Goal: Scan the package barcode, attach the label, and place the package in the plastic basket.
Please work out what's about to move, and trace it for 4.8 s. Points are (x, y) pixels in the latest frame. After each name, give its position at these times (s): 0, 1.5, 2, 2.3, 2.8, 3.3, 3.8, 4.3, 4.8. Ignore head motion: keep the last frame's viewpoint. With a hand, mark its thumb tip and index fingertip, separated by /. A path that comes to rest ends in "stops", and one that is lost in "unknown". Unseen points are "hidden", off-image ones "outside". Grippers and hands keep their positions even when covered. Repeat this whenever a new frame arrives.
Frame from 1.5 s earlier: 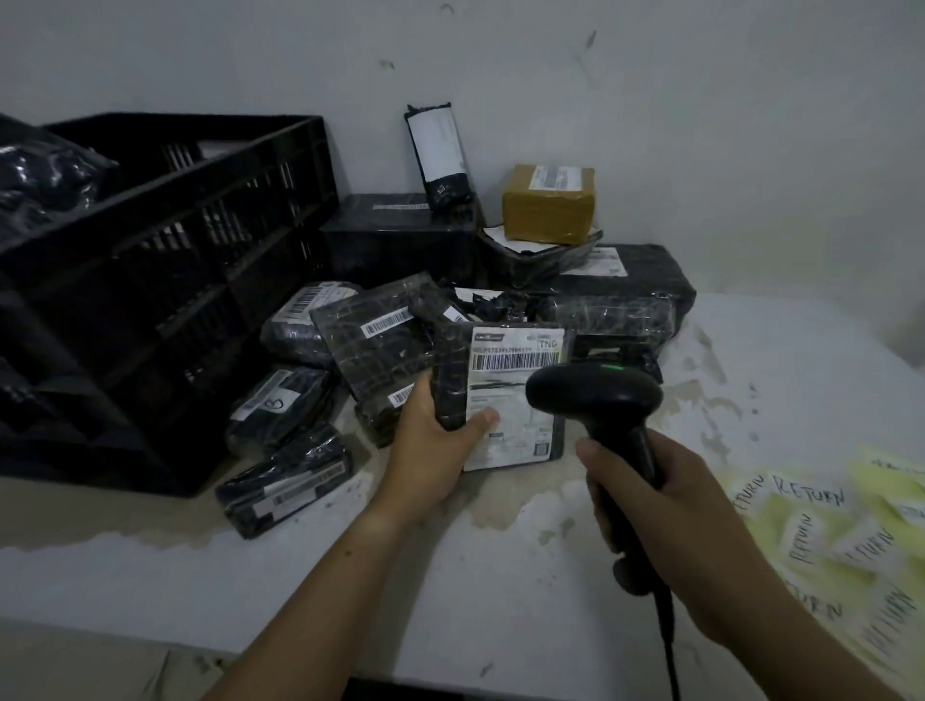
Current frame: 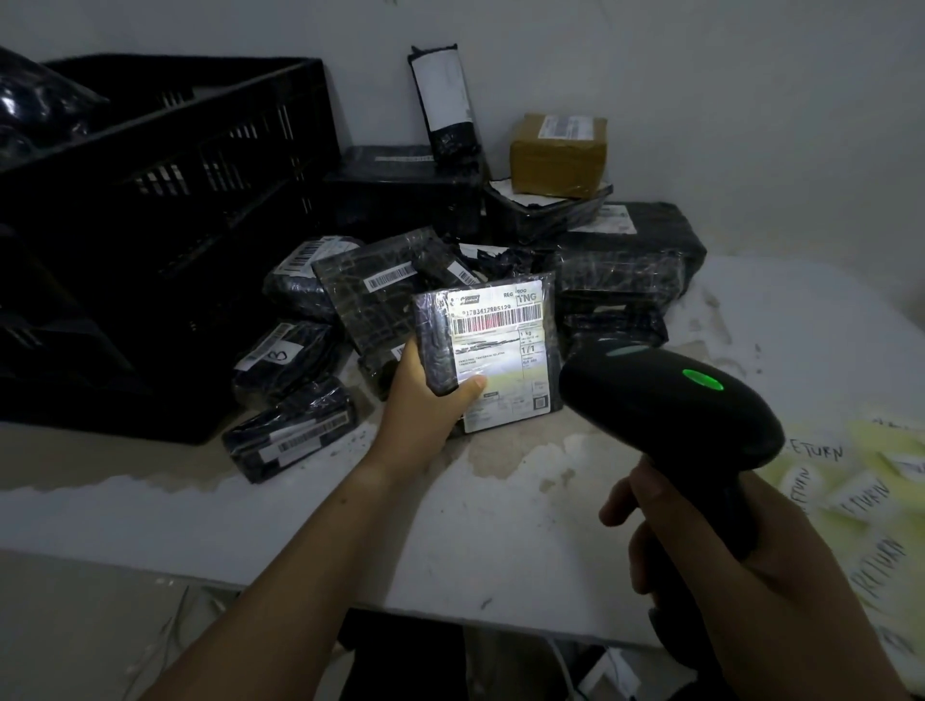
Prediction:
flat black package with large white shipping label: hidden hidden hidden (508, 361) (508, 351) (502, 347) (497, 346) (469, 395) (466, 430)
black handheld barcode scanner: hidden hidden hidden (612, 399) (618, 407) (651, 442) (663, 453) (597, 364) (570, 402)

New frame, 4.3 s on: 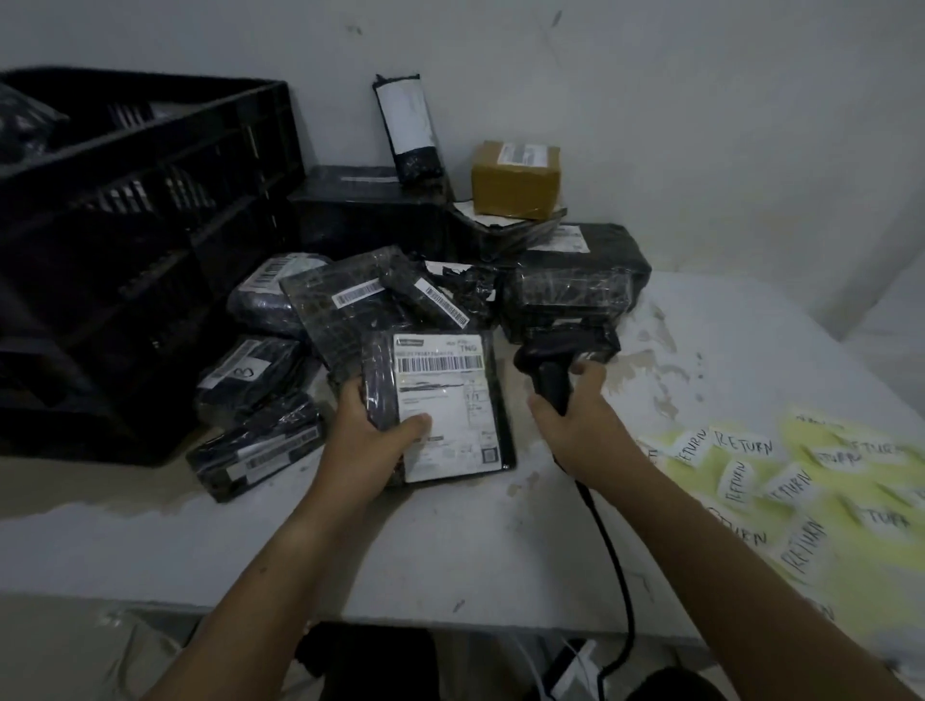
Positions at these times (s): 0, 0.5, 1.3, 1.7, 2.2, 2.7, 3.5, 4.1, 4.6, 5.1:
flat black package with large white shipping label: (438, 406) (433, 441) (445, 461) (435, 465) (430, 462) (429, 466) (380, 273) (140, 50) (140, 133) (106, 143)
black handheld barcode scanner: (556, 373) (533, 409) (526, 400) stops
white handwritten RETURN label: (649, 452) (649, 452) (691, 400) (465, 444) (426, 468) (429, 469) (373, 250) (110, 34) (131, 135) (114, 148)
left hand: (425, 417)/(390, 374) (408, 446)/(387, 411) (418, 485)/(404, 426) (421, 472)/(400, 427) (415, 476)/(392, 433) (412, 468)/(390, 427) (118, 115)/(129, 93) outside outside outside
right hand: (531, 393)/(566, 369) (534, 428)/(559, 399) (676, 405)/(676, 411) (461, 451)/(482, 455) (425, 467)/(451, 471) (449, 453)/(473, 411) (441, 253)/(426, 209) (154, 13)/outside (150, 96)/(182, 95) (104, 145)/(127, 144)

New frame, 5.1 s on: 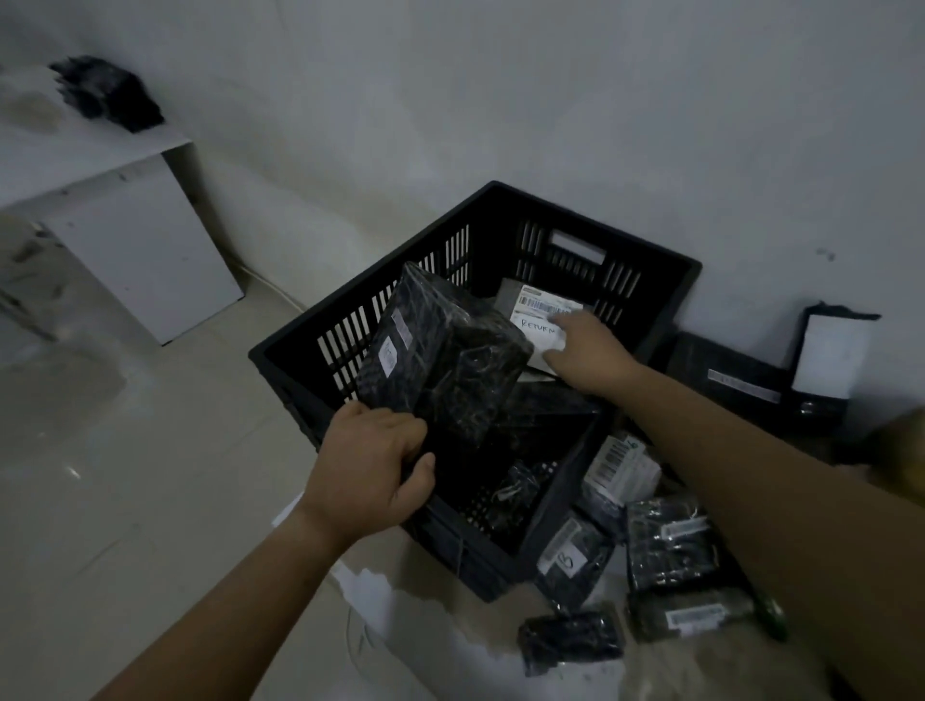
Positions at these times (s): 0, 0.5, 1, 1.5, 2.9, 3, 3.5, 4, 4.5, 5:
flat black package with large white shipping label: (535, 321) (551, 332) stops
small black wrapped package with barcode: (571, 640) (571, 640) (591, 641) outside outside outside outside outside outside outside
left hand: (427, 452)/(397, 466) (635, 583)/(642, 577) (566, 688)/(579, 639) (708, 660)/(731, 668) (875, 698)/outside outside outside outside outside outside
right hand: (546, 355)/(552, 332) outside/(889, 637) outside outside outside outside outside outside outside outside

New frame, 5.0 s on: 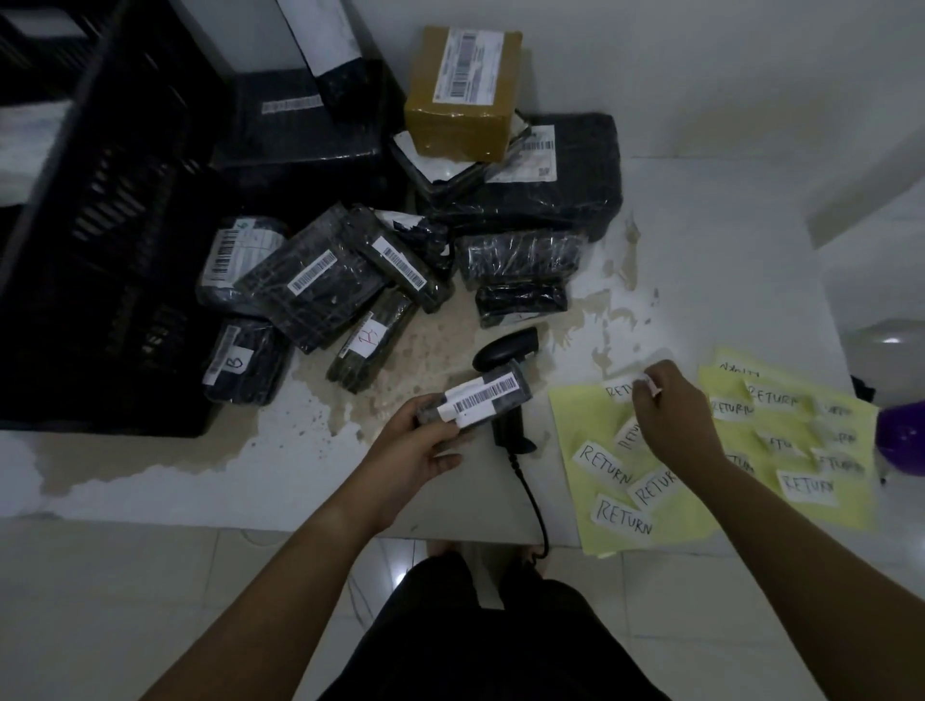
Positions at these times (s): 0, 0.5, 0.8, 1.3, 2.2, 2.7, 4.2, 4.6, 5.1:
small black wrapped package with barcode: (474, 399) (495, 386) (493, 386) (497, 377) (517, 377) (379, 265) hidden hidden hidden
white handwritten RETURN label: (627, 387) (526, 395) (499, 391) (500, 376) (513, 376) (384, 260) hidden hidden hidden
left hand: (454, 424)/(457, 397) (434, 360)/(467, 369) (461, 362)/(480, 377) (476, 383)/(478, 363) (489, 379)/(488, 353) (172, 313)/(151, 256) outside (175, 343)/(182, 288) (363, 372)/(343, 354)
right hand: (641, 382)/(644, 388) (518, 400)/(538, 404) (493, 394)/(516, 398) (530, 377)/(543, 390) (545, 366)/(558, 353) (428, 285)/(435, 273) (130, 190)/(99, 141) (392, 315)/(379, 274) (487, 398)/(531, 369)

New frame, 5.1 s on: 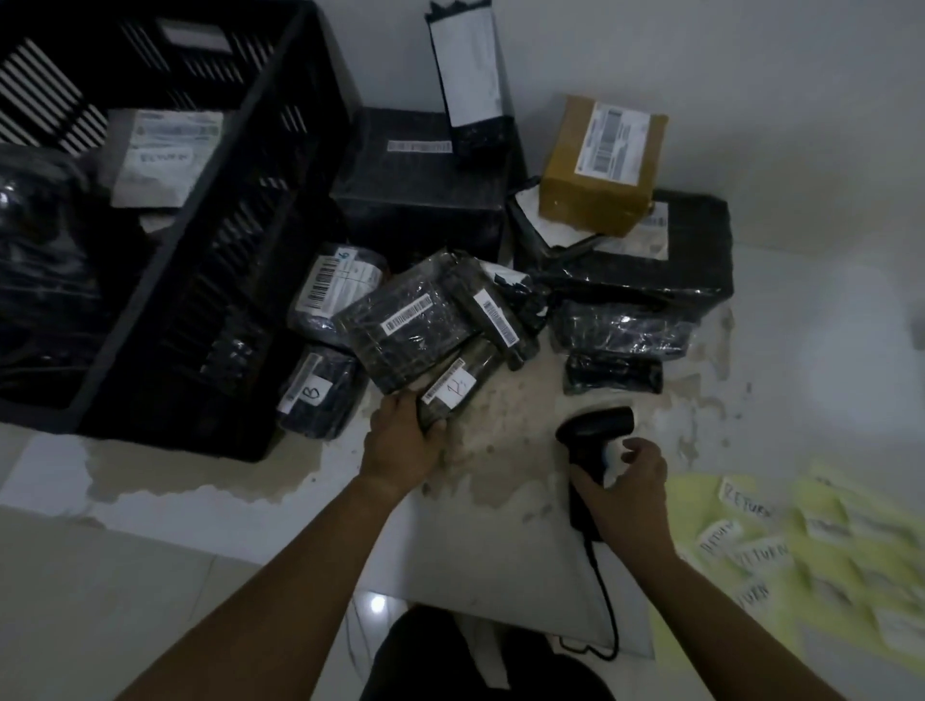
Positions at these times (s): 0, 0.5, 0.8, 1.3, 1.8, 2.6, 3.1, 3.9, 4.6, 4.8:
black handheld barcode scanner: (588, 460) (599, 470) (664, 522) (704, 551) (725, 569) (638, 467) (632, 456) stops
slim olive-black wrapped package: (458, 383) (486, 399) (508, 384) (554, 386) (554, 379) (523, 404) (523, 459) (527, 467) (518, 463) (524, 459)
white handwritten RETURN label: (746, 502) (746, 502) (746, 502) (746, 502) (746, 502) (746, 502) (746, 502) (743, 499) (659, 481) (565, 479)
left hand: (441, 421)/(418, 397) (464, 432)/(452, 390) (443, 388)/(463, 383) (482, 370)/(512, 371) (475, 366)/(512, 367) (509, 444)/(490, 402) (507, 498)/(487, 458) (494, 501)/(489, 458) (486, 499)/(471, 446) (486, 497)/(476, 451)
right hand: (573, 474)/(621, 450) (577, 502)/(590, 473) (621, 529)/(621, 547) (638, 552)/(643, 572) (648, 558)/(646, 566) (590, 479)/(618, 454) (584, 460)/(624, 450) (760, 515)/(767, 506) (681, 500)/(685, 499) (585, 488)/(588, 485)

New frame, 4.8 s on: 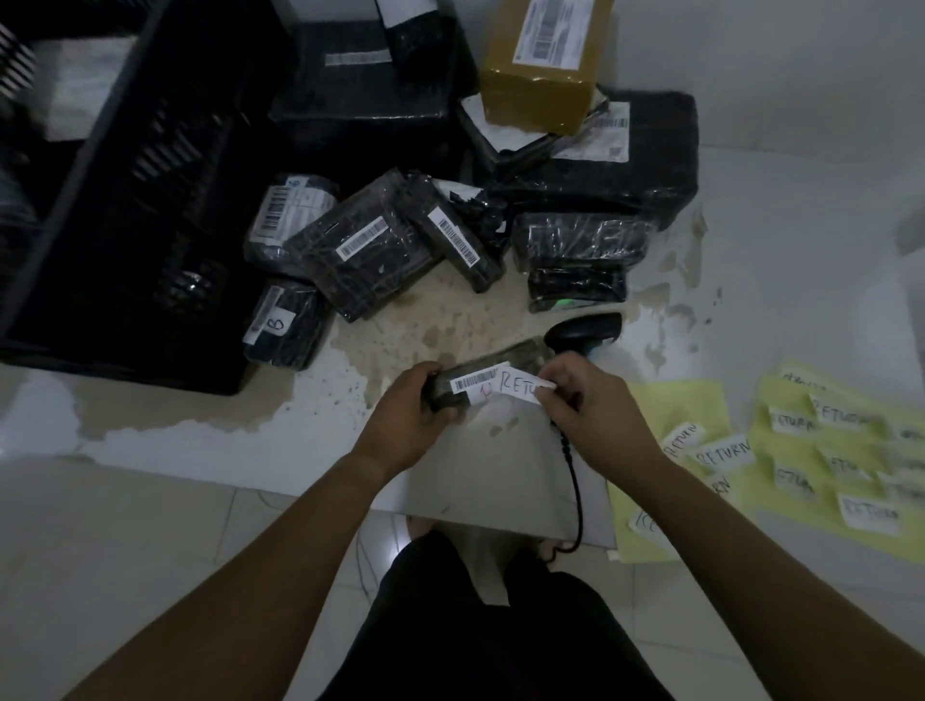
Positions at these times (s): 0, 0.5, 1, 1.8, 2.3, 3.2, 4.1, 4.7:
slim olive-black wrapped package: (488, 374) (465, 375) (459, 378) (467, 374) (471, 375) (404, 249) outside outside
white handwritten RETURN label: (523, 384) (454, 387) (450, 380) (455, 374) (457, 371) (344, 196) outside hidden
left hand: (451, 411)/(441, 370) (436, 373)/(446, 365) (450, 382)/(443, 364) (449, 381)/(443, 362) (454, 390)/(442, 363) (282, 258)/(279, 203) (17, 271)/(4, 314) (30, 279)/outside
right hand: (539, 388)/(541, 384) (488, 387)/(486, 383) (483, 381)/(481, 375) (485, 374)/(495, 377) (495, 364)/(515, 357) (455, 300)/(459, 235) (69, 135)/(24, 106) (90, 117)/(57, 77)

